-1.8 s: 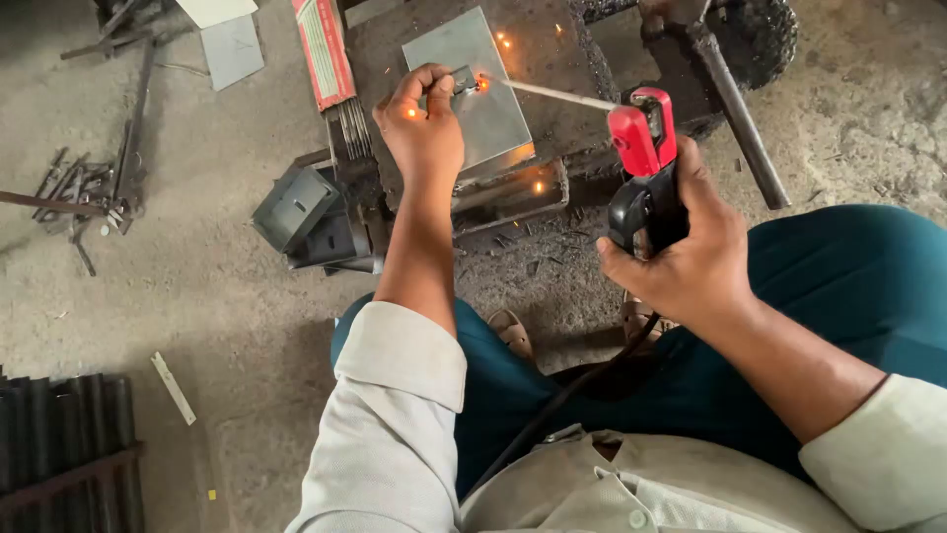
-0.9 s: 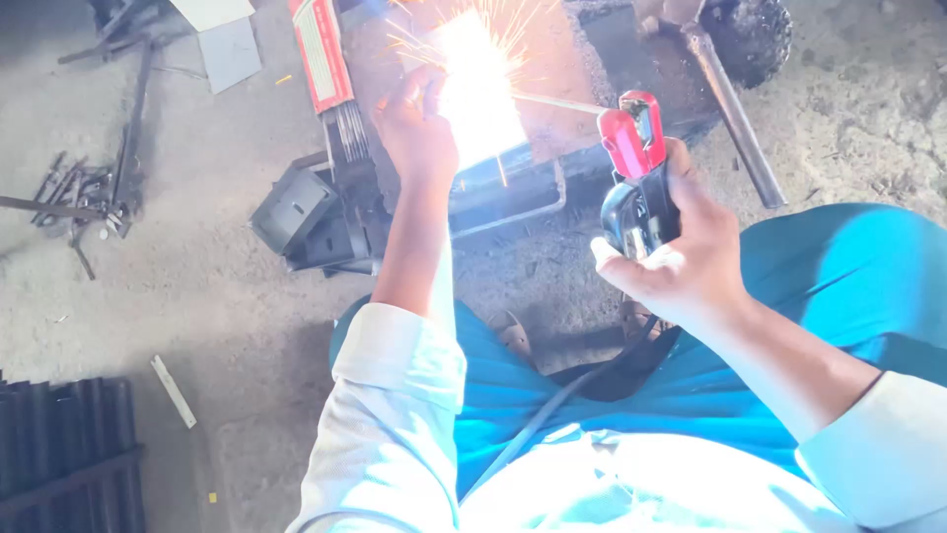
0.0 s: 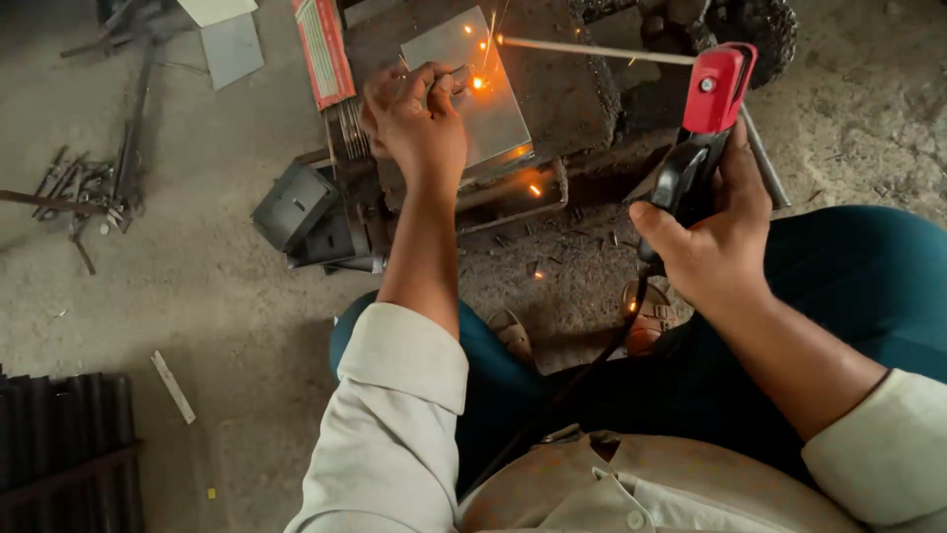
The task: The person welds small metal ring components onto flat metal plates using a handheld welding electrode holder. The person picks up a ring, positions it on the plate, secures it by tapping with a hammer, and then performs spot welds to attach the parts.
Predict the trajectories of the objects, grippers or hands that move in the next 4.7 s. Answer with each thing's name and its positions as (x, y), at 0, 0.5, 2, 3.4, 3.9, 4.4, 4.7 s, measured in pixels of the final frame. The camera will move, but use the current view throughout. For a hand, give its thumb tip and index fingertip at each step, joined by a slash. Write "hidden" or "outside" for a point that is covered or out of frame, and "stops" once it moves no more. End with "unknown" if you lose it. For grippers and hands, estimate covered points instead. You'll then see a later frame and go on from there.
red and black welding electrode holder: (700, 141) (696, 155) (649, 167) (719, 145) (741, 149) (785, 143) (793, 149)
metal tray plate with ring fitted: (471, 92) (471, 92) (471, 92) (448, 107) (458, 102) (483, 109) (507, 113)
left hand: (446, 87)/(447, 84) (366, 197)/(322, 121) (397, 195)/(384, 178) (534, 160)/(415, 153) (514, 166)/(420, 127) (385, 196)/(461, 166) (441, 200)/(552, 182)
right hand: (641, 204)/(709, 106) (638, 209)/(683, 126) (604, 225)/(625, 198) (646, 195)/(725, 123) (665, 200)/(739, 121) (716, 182)/(800, 101) (726, 184)/(800, 125)

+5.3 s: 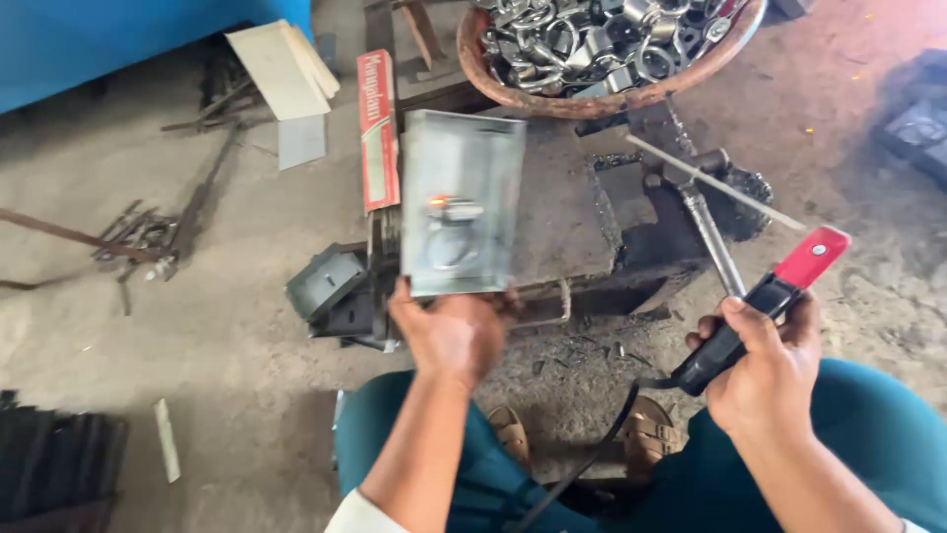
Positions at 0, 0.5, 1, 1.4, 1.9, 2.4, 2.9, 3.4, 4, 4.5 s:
red and black welding electrode holder: (767, 303) (779, 295) (772, 286) (794, 301) (712, 310) (693, 307) stops
metal tray plate with ring fitted: (462, 203) (399, 189) (427, 195) (454, 183) (507, 230) (514, 222) stops
left hand: (404, 278)/(465, 252) (364, 268)/(417, 233) (380, 274)/(428, 242) (410, 258)/(489, 242) (462, 295)/(440, 204) (461, 290)/(437, 199) (446, 280)/(418, 191) (370, 241)/(308, 190) (385, 280)/(330, 228) (610, 445)/(610, 429)
right hand: (732, 307)/(768, 288) (741, 305)/(784, 267) (738, 300)/(783, 249) (742, 342)/(747, 299) (668, 336)/(731, 274) (651, 341)/(709, 273) (647, 342)/(702, 279) (647, 338)/(707, 283) (653, 333)/(708, 279) (652, 333)/(702, 275)

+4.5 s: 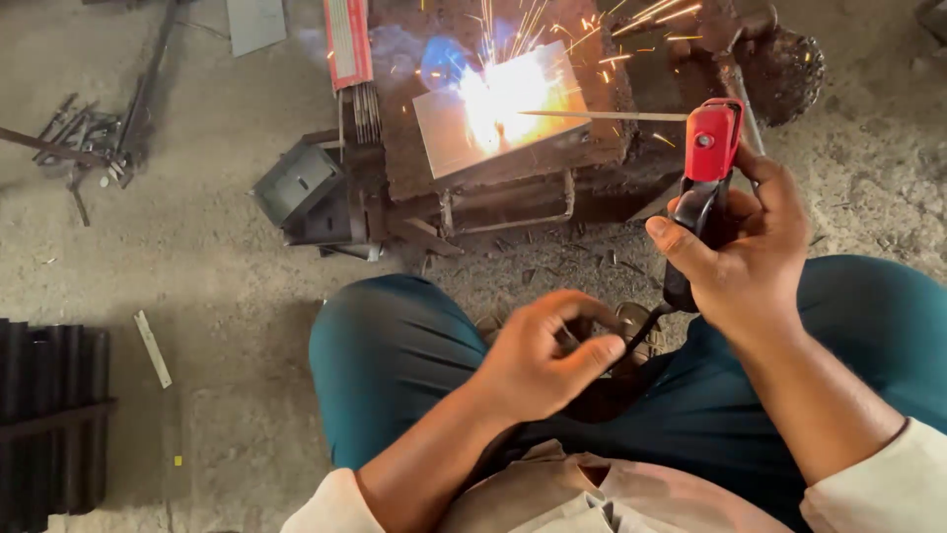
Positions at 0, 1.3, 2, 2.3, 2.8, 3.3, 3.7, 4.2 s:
red and black welding electrode holder: (703, 190) (512, 269) (511, 260) (514, 258) (507, 259) (494, 267) (540, 224) hidden
left hand: (614, 347)/(613, 330) (631, 354)/(643, 355) (628, 358)/(644, 348) (620, 357)/(644, 336) (613, 358)/(630, 345) (623, 343)/(643, 342) (618, 348)/(610, 331) (473, 185)/(412, 107)
right hand: (661, 226)/(723, 156) (527, 294)/(526, 244) (529, 283)/(528, 230) (538, 279)/(530, 232) (528, 279)/(525, 230) (515, 284)/(507, 235) (564, 248)/(579, 195) unknown

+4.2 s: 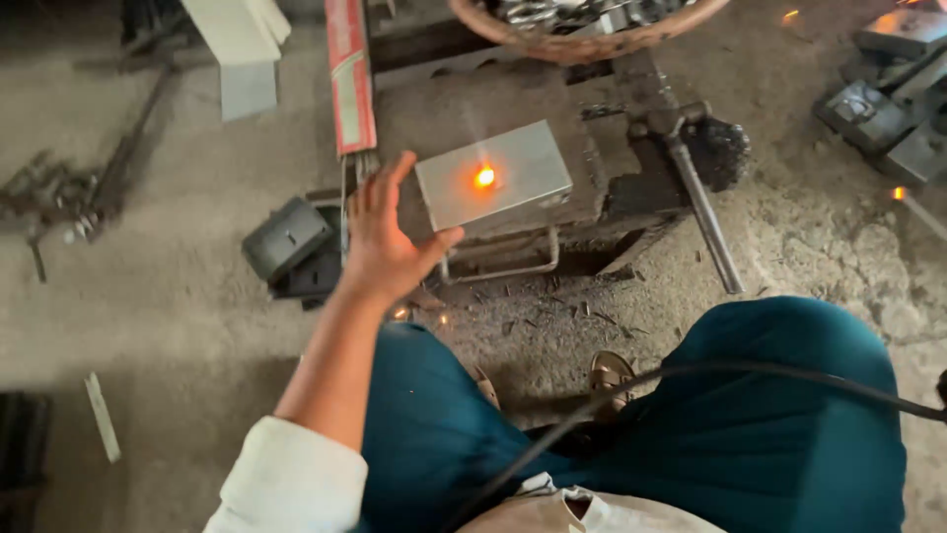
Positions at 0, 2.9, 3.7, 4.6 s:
slotted metal tray plate: (286, 238) (258, 279) (505, 223) (523, 245)
left hand: (460, 239)/(413, 166) (257, 292)/(239, 292) (460, 256)/(475, 246) outside

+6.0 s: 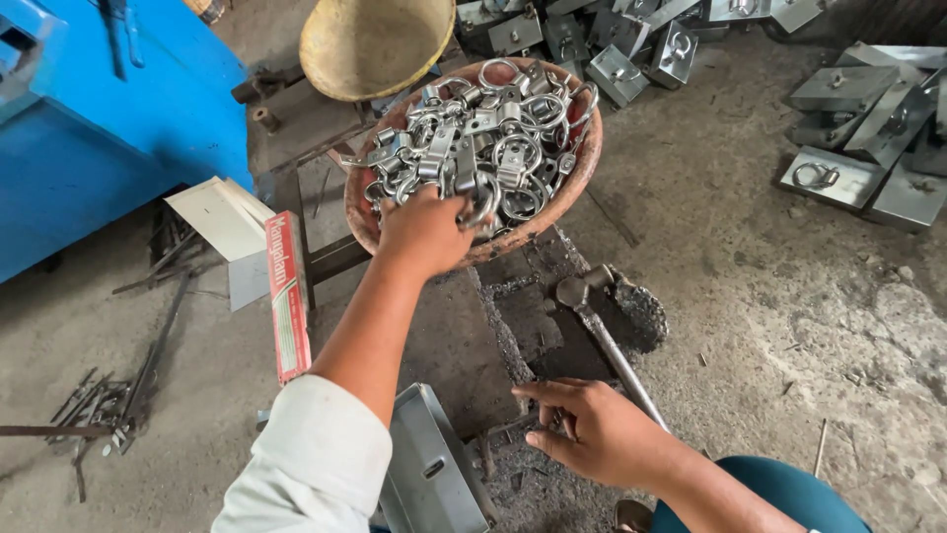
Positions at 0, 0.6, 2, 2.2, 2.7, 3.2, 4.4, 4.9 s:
slotted metal tray plate: (432, 463) (432, 463) (432, 463) (432, 463) (432, 463) (432, 463) (368, 416) (386, 404)
steel ring with bracket: (473, 190) (437, 263) (411, 381) (413, 376) (412, 372) (422, 363) hidden hidden
metal hammer: (610, 343) (610, 343) (597, 282) (755, 339) (476, 464) (532, 490) (569, 376) (486, 453)
left hand: (484, 219)/(469, 207) (389, 247)/(407, 247) (395, 349)/(390, 338) (396, 348)/(399, 340) (403, 352)/(404, 339) (411, 339)/(393, 335) (338, 405)/(335, 402) (349, 387)/(348, 393)
right hand: (533, 440)/(513, 389) (538, 395)/(540, 333) (609, 339)/(622, 302) (624, 384)/(651, 386) (513, 521)/(507, 470) (520, 518)/(522, 502) (581, 474)/(599, 411) (527, 502)/(512, 456)

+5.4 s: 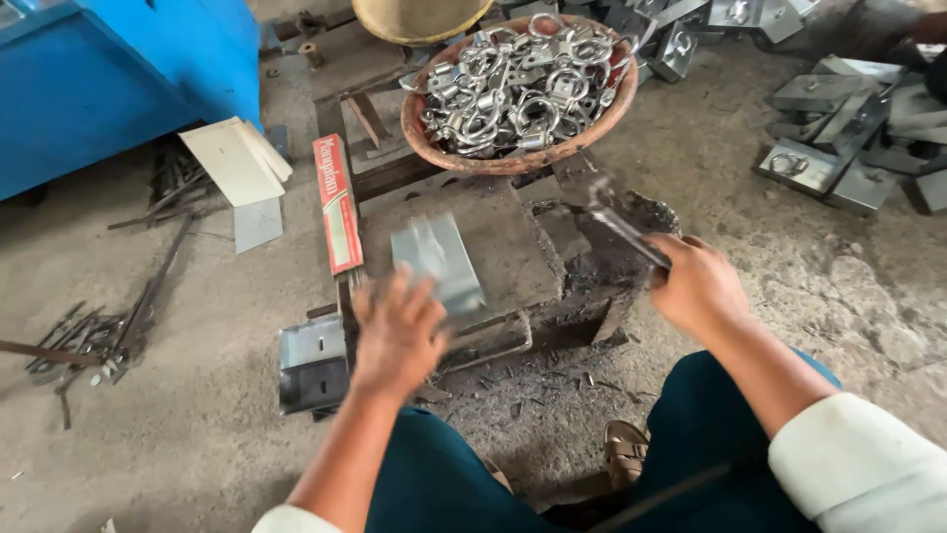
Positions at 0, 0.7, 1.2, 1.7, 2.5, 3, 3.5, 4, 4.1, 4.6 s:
left hand: (441, 324)/(432, 310) (433, 258)/(430, 247) (424, 239)/(421, 232) (419, 236)/(421, 229) stops
right hand: (659, 277)/(645, 236) (805, 269)/(824, 236) unknown

